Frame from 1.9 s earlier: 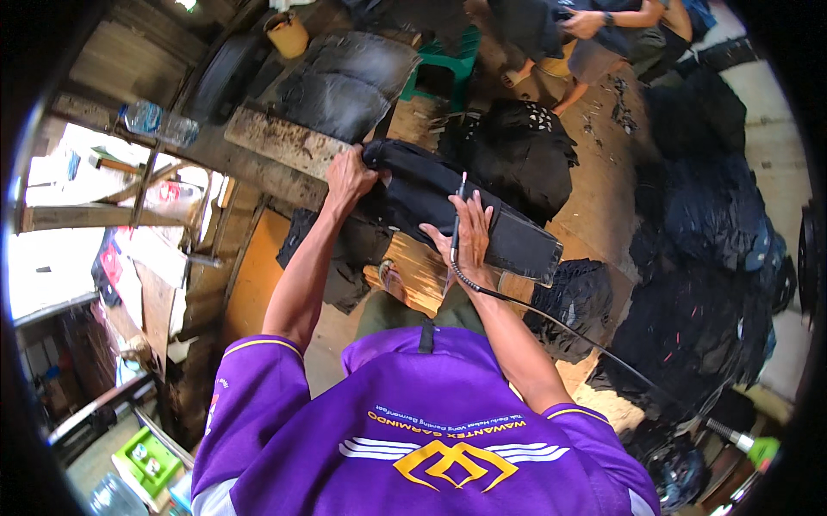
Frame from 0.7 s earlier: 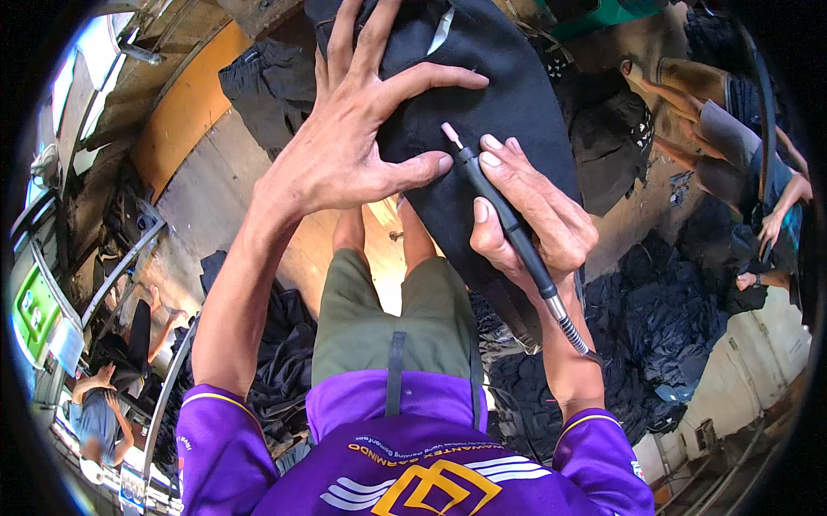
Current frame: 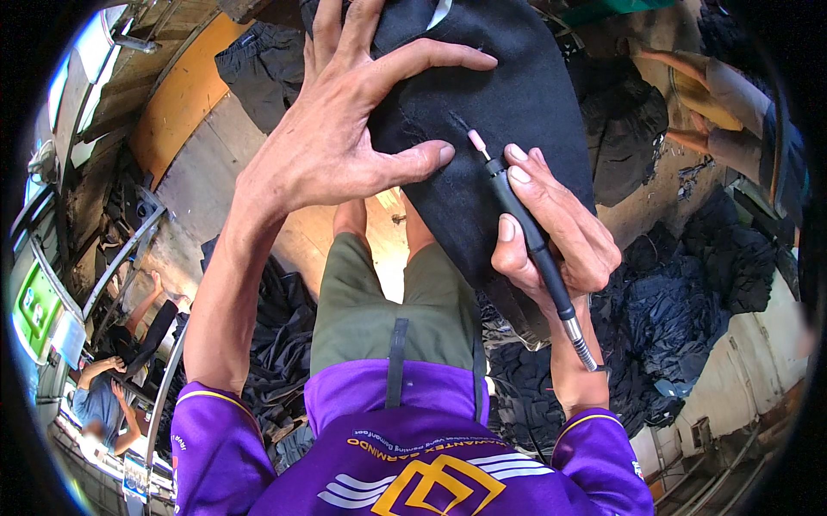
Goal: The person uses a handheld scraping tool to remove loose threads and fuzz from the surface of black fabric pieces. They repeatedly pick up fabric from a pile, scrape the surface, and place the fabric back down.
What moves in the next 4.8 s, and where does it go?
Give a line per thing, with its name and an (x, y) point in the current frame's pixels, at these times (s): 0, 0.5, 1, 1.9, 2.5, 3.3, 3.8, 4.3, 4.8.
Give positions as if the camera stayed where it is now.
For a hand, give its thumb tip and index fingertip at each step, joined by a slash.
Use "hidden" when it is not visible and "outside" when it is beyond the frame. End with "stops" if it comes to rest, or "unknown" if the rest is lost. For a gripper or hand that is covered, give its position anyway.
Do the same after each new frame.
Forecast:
black rotary scraping tool with pink tip: (531, 236) (535, 224) (547, 261) (547, 276) (553, 260) (577, 326) (538, 336) (526, 339) (537, 334)
black denim shorts: (478, 123) (482, 122) (485, 129) (487, 142) (489, 149) (473, 151) (471, 166) (479, 177) (482, 179)
left hand: (446, 154)/(468, 70) (456, 159)/(473, 71) (462, 178)/(475, 73) unknown
right hand: (518, 207)/(514, 164) (522, 196)/(519, 149) (534, 242)/(538, 195) (533, 252)/(543, 213) (543, 240)/(548, 202) (568, 306)/(582, 283) (525, 315)/(534, 296) (511, 320)/(519, 301) (526, 312)/(535, 291)

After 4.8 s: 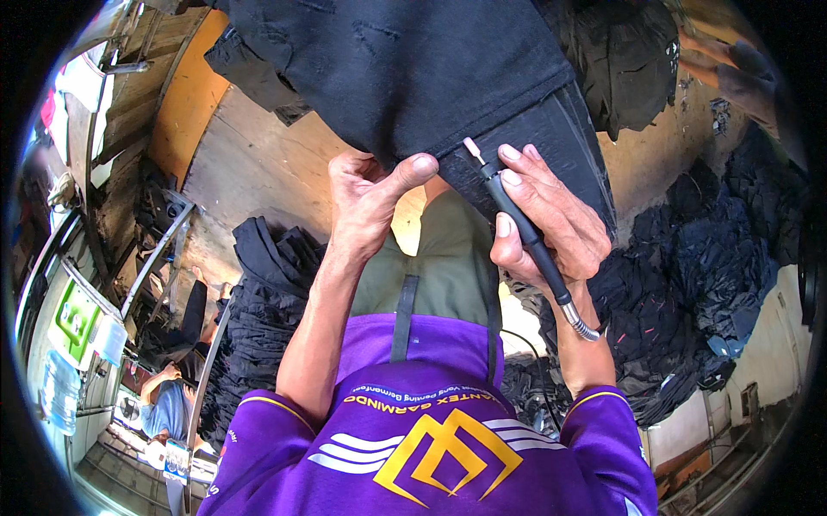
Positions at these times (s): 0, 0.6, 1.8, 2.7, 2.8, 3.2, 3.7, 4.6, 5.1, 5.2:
black rotary scraping tool with pink tip: (525, 232) (544, 218) (524, 229) (547, 212) (552, 209) (572, 200) (550, 213) (516, 227) (665, 241) (661, 247)
black denim shorts: (420, 62) (420, 63) (428, 60) (421, 62) (422, 60) (418, 61) (432, 63) (433, 63) outside outside
left hand: (431, 161)/(420, 150) (430, 162)/(418, 153) (419, 128)/(413, 97) (418, 127)/(400, 95) (420, 126)/(400, 95) (418, 128)/(399, 96) (427, 128)/(410, 100) (425, 132)/(419, 103) (301, 100)/(274, 70) (222, 20)/(170, 31)
right hand: (507, 205)/(506, 169) (531, 197)/(535, 155) (505, 208)/(499, 177) (534, 191)/(541, 151) (537, 188)/(545, 148) (557, 180)/(571, 138) (538, 193)/(543, 151) (500, 209)/(492, 176) (692, 199)/(672, 153) (685, 180)/(669, 148)

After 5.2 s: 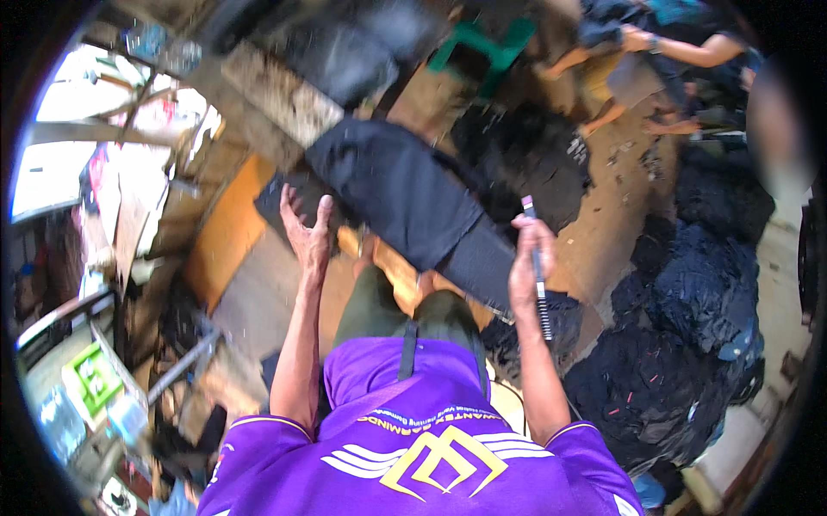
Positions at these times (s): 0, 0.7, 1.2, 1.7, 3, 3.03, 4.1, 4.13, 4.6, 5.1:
black rotary scraping tool with pink tip: (536, 264) (523, 278) (555, 411) (481, 396) (544, 369) (546, 370) (492, 259) (494, 257) (501, 265) (490, 243)
black denim shorts: (394, 187) (430, 210) (529, 341) (287, 201) stops
black denim shorts: (549, 333) (549, 333) (549, 333) (549, 333) (546, 335) (548, 334) (422, 206) (424, 204) (440, 215) (426, 200)
left hand: (330, 193)/(287, 185) (424, 181)/(428, 183) (504, 341)/(492, 327) (325, 285)/(324, 278) (536, 363)/(553, 348) (542, 356)/(560, 342) (385, 148)/(385, 146) (389, 157)/(391, 157) (441, 192)/(456, 189) (391, 141)/(401, 132)
right hand: (528, 230)/(525, 221) (525, 263)/(533, 255) (567, 384)/(573, 383) (480, 368)/(487, 364) (547, 354)/(562, 355) (547, 355)/(562, 356) (481, 240)/(509, 234) (480, 239)/(508, 233) (484, 235)/(520, 236) (468, 219)/(511, 215)

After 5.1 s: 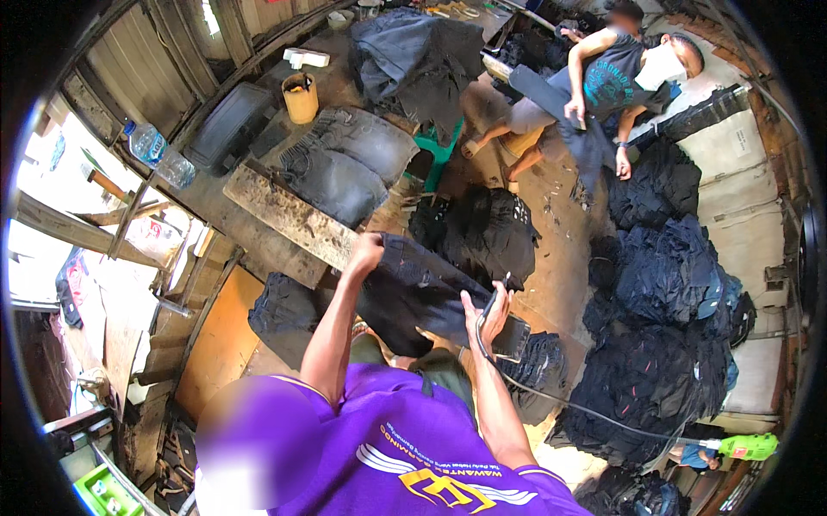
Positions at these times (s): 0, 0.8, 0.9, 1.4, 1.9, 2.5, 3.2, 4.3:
black rotary scraping tool with pink tip: (488, 307) (474, 307) (473, 309) (467, 306) (465, 310) (469, 313) (471, 303) (478, 308)
black denim shorts: (420, 290) (438, 299) (430, 299) (433, 298) stops
left hand: (386, 248)/(390, 238) (431, 310)/(435, 281) (429, 312)/(431, 278) (434, 310)/(430, 276) (436, 311)/(434, 274) unknown
right hand: (466, 295)/(497, 282) (457, 302)/(458, 287) (457, 302)/(457, 290) (457, 302)/(453, 288) (456, 307)/(450, 294) (464, 311)/(453, 298) (462, 301)/(458, 288) (471, 306)/(464, 292)

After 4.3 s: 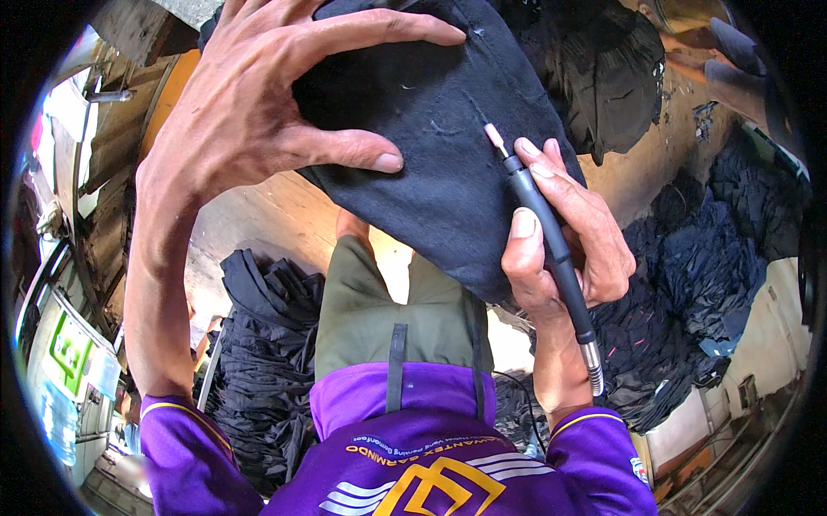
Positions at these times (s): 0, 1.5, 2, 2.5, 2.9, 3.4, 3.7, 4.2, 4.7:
black rotary scraping tool with pink tip: (549, 236) (551, 280) (556, 272) (561, 286) (604, 306) (631, 258) (628, 271) (516, 303) (516, 301)
black denim shorts: (439, 135) (461, 154) (458, 153) (460, 159) (456, 161) (327, 61) (408, 140) (441, 134) (446, 128)
left hand: (369, 160)/(441, 35) (371, 157)/(435, 25) (364, 161)/(428, 24) (367, 156)/(430, 24) (396, 54)/outside (535, 224)/(609, 151) (560, 126)/(557, 96) (577, 105)/(576, 75) (583, 111)/(585, 85)
right hand: (531, 209)/(539, 157) (534, 253)/(551, 221) (539, 245)/(558, 211) (544, 260)/(565, 226) (594, 293)/(616, 255) (643, 226)/(634, 183) (640, 255)/(643, 222) (496, 282)/(495, 261) (493, 278)/(494, 256)

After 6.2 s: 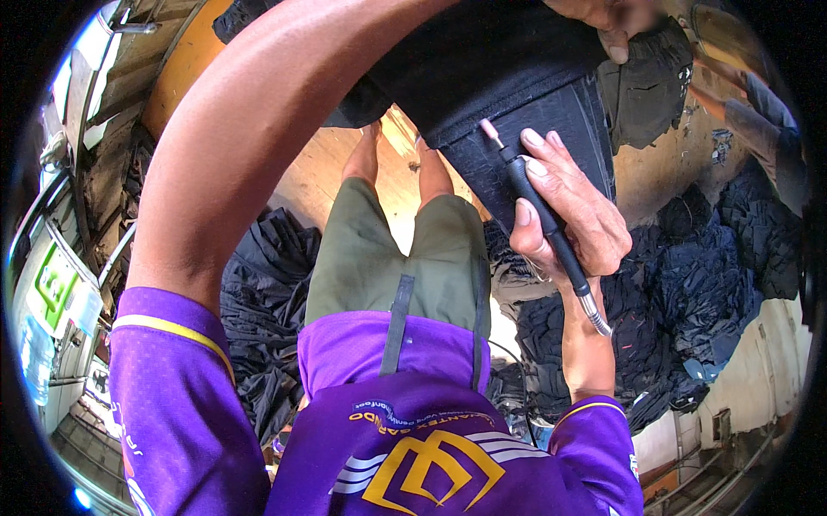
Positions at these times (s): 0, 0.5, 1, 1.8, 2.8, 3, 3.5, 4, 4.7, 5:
black rotary scraping tool with pink tip: (543, 217) (551, 227) (551, 238) (528, 249) (548, 243) (554, 238) (568, 234) (564, 240) (548, 236) (535, 243)
black denim shorts: (478, 58) (479, 66) (440, 43) (434, 64) (434, 57) (435, 56) (432, 56) (434, 53) (422, 39) (421, 45)
left hand: (609, 50)/(616, 34) (621, 59)/(629, 38) (442, 151)/(435, 127) (433, 146)/(428, 141) stops
right hand: (522, 188)/(532, 156) (533, 204)/(545, 171) (546, 209)/(555, 181) (517, 221)/(528, 194) (535, 214)/(552, 187) (541, 210)/(560, 184) (559, 206)/(580, 181) (555, 213)/(576, 187) (541, 212)/(558, 185) (525, 218)/(543, 189)

